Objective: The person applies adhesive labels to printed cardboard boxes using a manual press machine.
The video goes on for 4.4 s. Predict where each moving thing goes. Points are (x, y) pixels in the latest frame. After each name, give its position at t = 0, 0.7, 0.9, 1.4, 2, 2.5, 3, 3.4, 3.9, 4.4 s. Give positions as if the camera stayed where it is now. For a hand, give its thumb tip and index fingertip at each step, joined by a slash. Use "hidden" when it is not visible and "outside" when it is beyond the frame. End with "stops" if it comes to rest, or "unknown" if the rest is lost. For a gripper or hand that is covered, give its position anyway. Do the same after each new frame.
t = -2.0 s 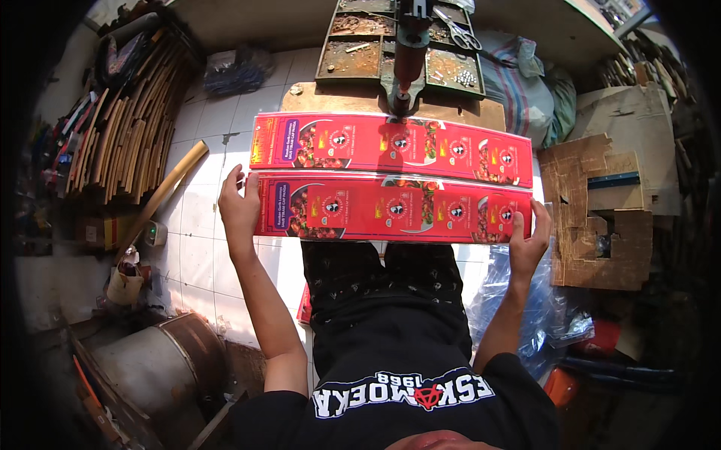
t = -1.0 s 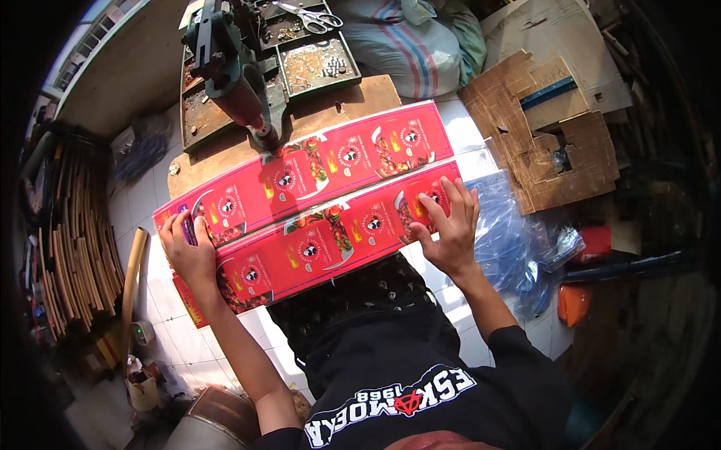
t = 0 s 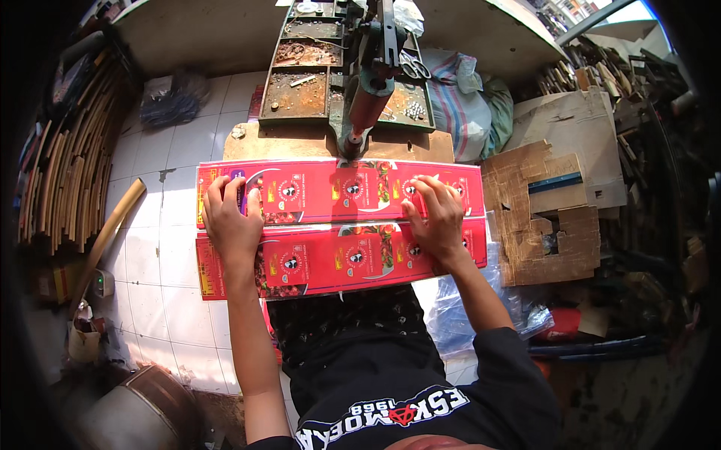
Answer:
left hand: (251, 192)/(240, 181) (247, 194)/(237, 183) (249, 193)/(239, 182) (248, 193)/(237, 182) (249, 192)/(238, 181) (288, 204)/(271, 196) (306, 368)/(295, 353) (269, 346)/(272, 335) (374, 354)/(294, 398) (378, 381)/(458, 411)
right hand: (413, 196)/(421, 182) (416, 125)/(415, 109) (413, 127)/(412, 112) (416, 123)/(415, 109) (408, 126)/(405, 115) (407, 124)/(405, 114) (405, 124)/(403, 114) stops

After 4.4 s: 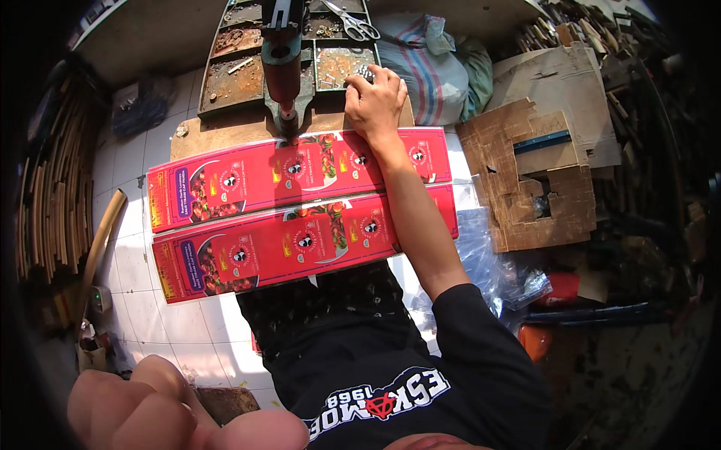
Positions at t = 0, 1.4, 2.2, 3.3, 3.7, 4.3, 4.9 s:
right hand: (351, 88)/(350, 81) (354, 88)/(352, 80) (352, 88)/(350, 80) (367, 81)/(359, 72) (343, 102)/(322, 94) (322, 121)/(307, 107) (458, 204)/(473, 187)

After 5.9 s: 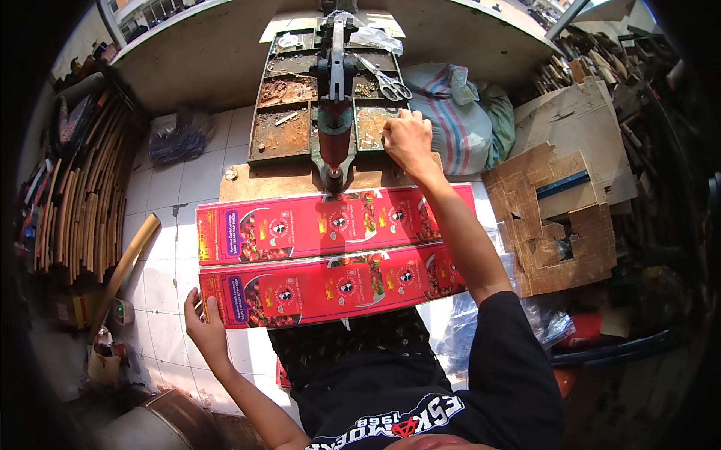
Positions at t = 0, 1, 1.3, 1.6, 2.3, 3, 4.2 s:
red printed cardboard strip with grey back: (342, 286) (348, 280) (344, 280) (352, 278) (337, 281) (397, 294) (397, 274)
left hand: (209, 299)/(195, 289) (204, 290)/(198, 284) (199, 291)/(195, 285) (196, 298)/(196, 287) (183, 299)/(165, 282) (323, 250)/(314, 216) (319, 207)/(313, 195)
right hand: (386, 133)/(389, 129) (495, 255)/(491, 254) (481, 259)/(486, 257) (497, 261)/(500, 256) (558, 269)/(538, 274) (454, 317)/(446, 331) (439, 285)/(434, 264)

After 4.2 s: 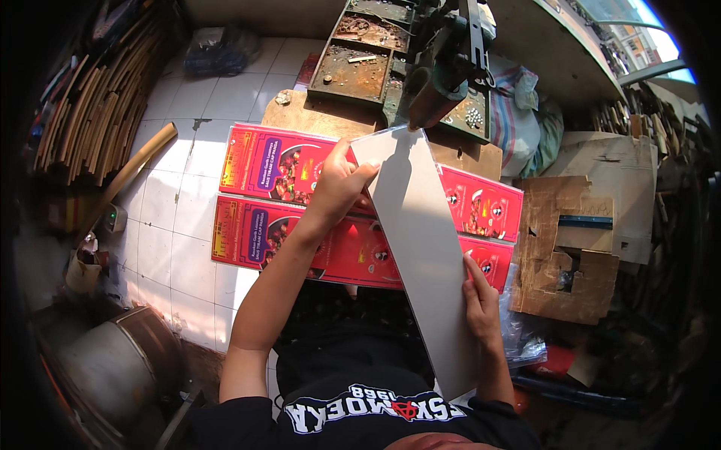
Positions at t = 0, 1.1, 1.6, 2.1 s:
left hand: (376, 163)/(369, 147) (383, 163)/(375, 147) (377, 156)/(382, 147) (378, 156)/(383, 146)

